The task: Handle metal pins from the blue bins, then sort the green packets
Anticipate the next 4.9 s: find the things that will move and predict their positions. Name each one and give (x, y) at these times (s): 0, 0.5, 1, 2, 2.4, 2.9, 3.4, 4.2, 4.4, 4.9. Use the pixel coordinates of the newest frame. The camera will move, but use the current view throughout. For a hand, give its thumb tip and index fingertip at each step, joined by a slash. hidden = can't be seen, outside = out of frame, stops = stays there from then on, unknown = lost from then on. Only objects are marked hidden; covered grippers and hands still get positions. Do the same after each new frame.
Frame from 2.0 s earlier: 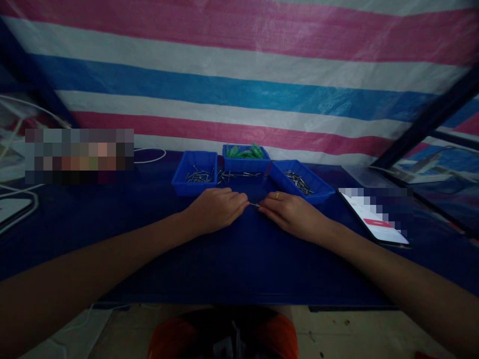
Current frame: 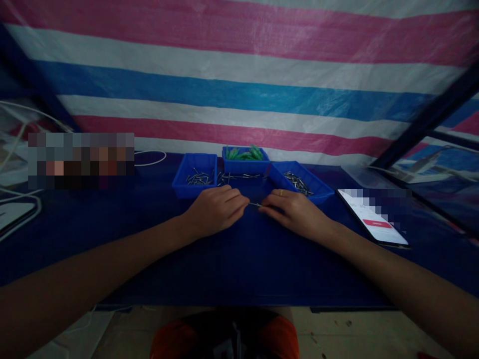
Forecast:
thin metal pin: (255, 204) (253, 202) (249, 203) (253, 185) hidden hidden hidden hidden hidden hidden
left hand: (244, 206)/(245, 204) (242, 207)/(238, 209) (237, 206)/(235, 209) (237, 208)/(233, 207) (236, 208)/(233, 206) (236, 208)/(233, 206) (235, 206)/(228, 207) (229, 206)/(221, 209) (229, 206)/(222, 209) (231, 208)/(227, 210)
right hand: (261, 210)/(262, 210) (263, 205)/(259, 198) (261, 217)/(252, 211) (259, 211)/(249, 197) (279, 178)/(287, 155) (251, 215)/(251, 195) (251, 212)/(250, 195) (261, 181)/(258, 183) (261, 182)/(256, 184) (258, 207)/(254, 205)

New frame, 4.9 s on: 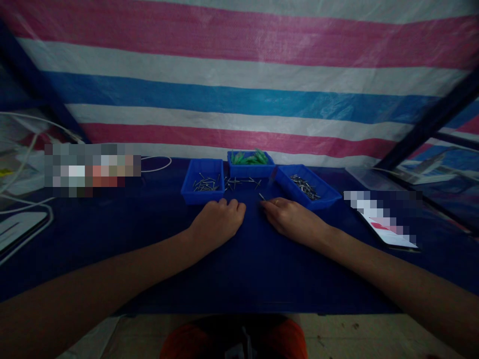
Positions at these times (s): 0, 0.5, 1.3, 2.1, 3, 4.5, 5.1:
thin metal pin: (263, 198) (256, 220) (261, 217) (260, 218) (259, 212) stops
left hand: (240, 213)/(236, 215) (248, 219)/(244, 220) (258, 220)/(254, 215) (255, 222)/(250, 219) (251, 215)/(245, 217) stops
right hand: (267, 212)/(262, 209) (266, 232)/(253, 226) (268, 220)/(266, 221) (265, 226)/(261, 220) (268, 215)/(266, 215) stops

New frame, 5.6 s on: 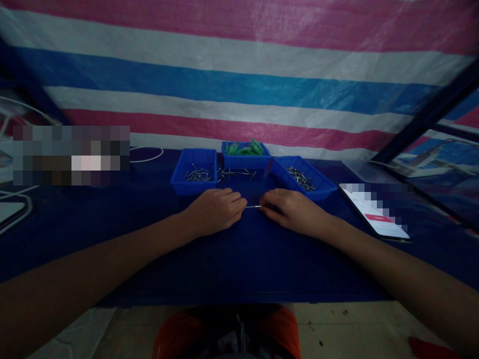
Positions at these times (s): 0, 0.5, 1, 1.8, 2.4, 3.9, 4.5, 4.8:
left hand: (242, 209)/(236, 211) (244, 205)/(236, 209) (244, 206)/(236, 209) (245, 206)/(237, 209) (245, 207)/(237, 209) (245, 206)/(236, 208) (243, 205)/(236, 207) (249, 209)/(246, 204)

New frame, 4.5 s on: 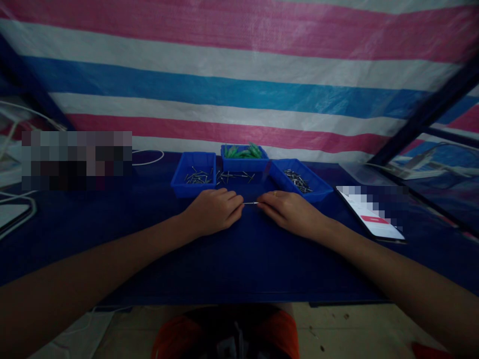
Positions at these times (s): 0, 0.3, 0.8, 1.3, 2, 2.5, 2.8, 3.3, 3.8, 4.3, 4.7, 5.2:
thin metal pin: (251, 203) (252, 207) (253, 211) (252, 214) (250, 207) (251, 207) (252, 209) (250, 207) (251, 206) (254, 212) (254, 210) (252, 203)
left hand: (241, 207)/(235, 209) (246, 210)/(244, 206) (247, 222)/(250, 219) (244, 214)/(241, 213) (242, 211)/(237, 211) (242, 209)/(236, 210) (242, 211)/(240, 210) (243, 211)/(238, 211) (242, 210)/(237, 210) (248, 214)/(247, 211) (247, 213)/(246, 210) (243, 206)/(236, 207)
right hand: (260, 207)/(258, 208) (257, 212)/(257, 213) (256, 218)/(255, 218) (255, 221)/(253, 216) (260, 210)/(258, 211) (260, 210)/(259, 211) (261, 212)/(260, 213) (258, 209)/(257, 211) (259, 209)/(258, 210) (258, 215)/(256, 216) (259, 213)/(257, 213) (262, 207)/(260, 209)

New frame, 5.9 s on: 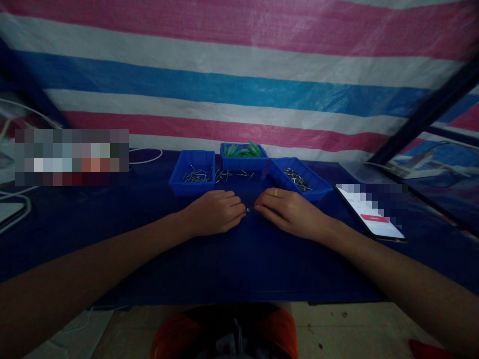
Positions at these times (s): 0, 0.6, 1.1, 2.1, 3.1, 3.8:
left hand: (245, 216)/(238, 215) (243, 212)/(237, 212) (241, 208)/(236, 208) stops

